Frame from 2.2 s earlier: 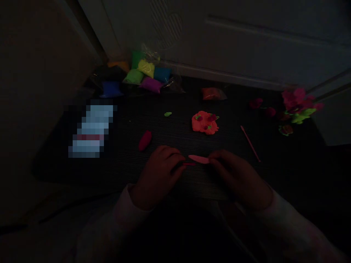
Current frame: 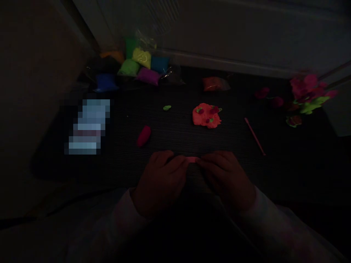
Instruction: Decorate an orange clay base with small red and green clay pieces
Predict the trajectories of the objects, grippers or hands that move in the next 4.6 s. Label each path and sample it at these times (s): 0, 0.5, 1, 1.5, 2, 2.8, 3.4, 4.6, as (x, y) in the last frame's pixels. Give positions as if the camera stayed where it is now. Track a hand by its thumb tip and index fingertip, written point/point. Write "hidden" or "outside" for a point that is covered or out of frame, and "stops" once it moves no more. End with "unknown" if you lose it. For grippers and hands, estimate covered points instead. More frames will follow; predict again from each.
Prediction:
pink plastic clay knife: (195, 160) (195, 160) (198, 157) (198, 164) (208, 149) (185, 155) (185, 156) (187, 157)
thin red clay strip: hidden hidden (187, 157) (190, 164) (188, 157) hidden hidden hidden
left hand: (187, 172)/(190, 164) (183, 171)/(189, 161) (174, 164)/(177, 154) (183, 162)/(187, 157) (182, 161)/(188, 158) (169, 163)/(178, 154) (172, 163)/(180, 157) (170, 167)/(180, 160)
right hand: (204, 169)/(195, 163) (203, 169)/(194, 163) (209, 166)/(197, 158) (209, 170)/(199, 165) (218, 160)/(208, 151) (197, 164)/(184, 155) (198, 163)/(182, 155) (199, 169)/(187, 159)

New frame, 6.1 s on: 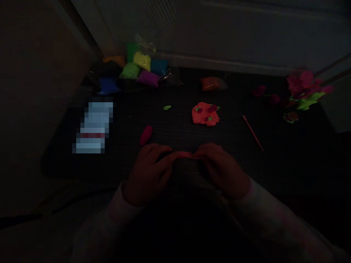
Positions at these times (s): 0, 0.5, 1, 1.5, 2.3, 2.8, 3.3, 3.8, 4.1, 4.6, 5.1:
pink plastic clay knife: (191, 155) (189, 154) (188, 155) (189, 154) (187, 151) (221, 145) (225, 149) stops
thin red clay strip: (184, 157) (183, 157) hidden hidden (181, 156) (181, 154) (182, 156) (188, 162) (190, 163) (191, 161) (191, 160)
left hand: (169, 162)/(179, 153) (170, 162)/(179, 154) (173, 163)/(180, 155) (176, 166)/(184, 157) (169, 161)/(178, 151) (174, 159)/(178, 151) (177, 157)/(179, 155) (182, 165)/(183, 154) (186, 169)/(184, 152) (185, 165)/(183, 153) (182, 161)/(180, 153)
right hand: (203, 158)/(192, 159) (200, 157)/(189, 158) (198, 163)/(187, 158) (198, 163)/(189, 157) (200, 162)/(188, 152) (227, 157)/(219, 146) (188, 160)/(186, 157) (197, 164)/(193, 163) (197, 165)/(194, 165) (200, 165)/(197, 163) (200, 164)/(198, 164)

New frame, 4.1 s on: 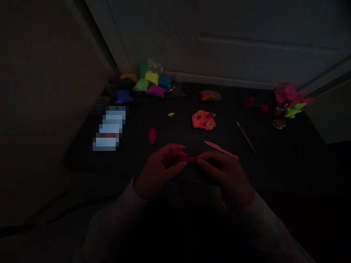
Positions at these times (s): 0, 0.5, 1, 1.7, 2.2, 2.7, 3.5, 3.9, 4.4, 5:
thin red clay strip: (190, 159) (191, 158) (191, 157) (189, 157) (193, 162) (206, 193) (206, 187) (195, 161) (187, 151) (188, 152)
left hand: (187, 164)/(185, 150) (187, 161)/(185, 151) (184, 157)/(182, 151) (182, 157)/(179, 150) (185, 163)/(183, 153) (199, 198)/(200, 182) (194, 187)/(190, 175) (187, 160)/(185, 153) (179, 144)/(183, 139) (187, 165)/(191, 156)
right hand: (197, 161)/(194, 161) (199, 161)/(196, 160) (199, 160)/(197, 161) (199, 159)/(197, 160) (202, 166)/(199, 159) (210, 201)/(204, 200) (214, 192)/(207, 186) (205, 164)/(201, 167) (206, 164)/(201, 155) (201, 175)/(195, 161)

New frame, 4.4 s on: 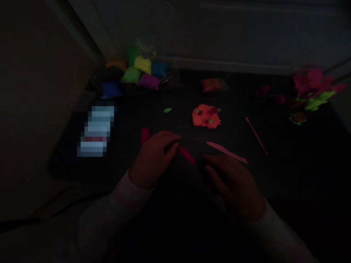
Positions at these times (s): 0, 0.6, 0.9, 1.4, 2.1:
left hand: (177, 146)/(181, 140) (186, 171)/(191, 159) (186, 172)/(191, 159) (184, 171)/(191, 158) (183, 169)/(187, 157)
right hand: (208, 170)/(202, 159) (203, 182)/(195, 165) stops

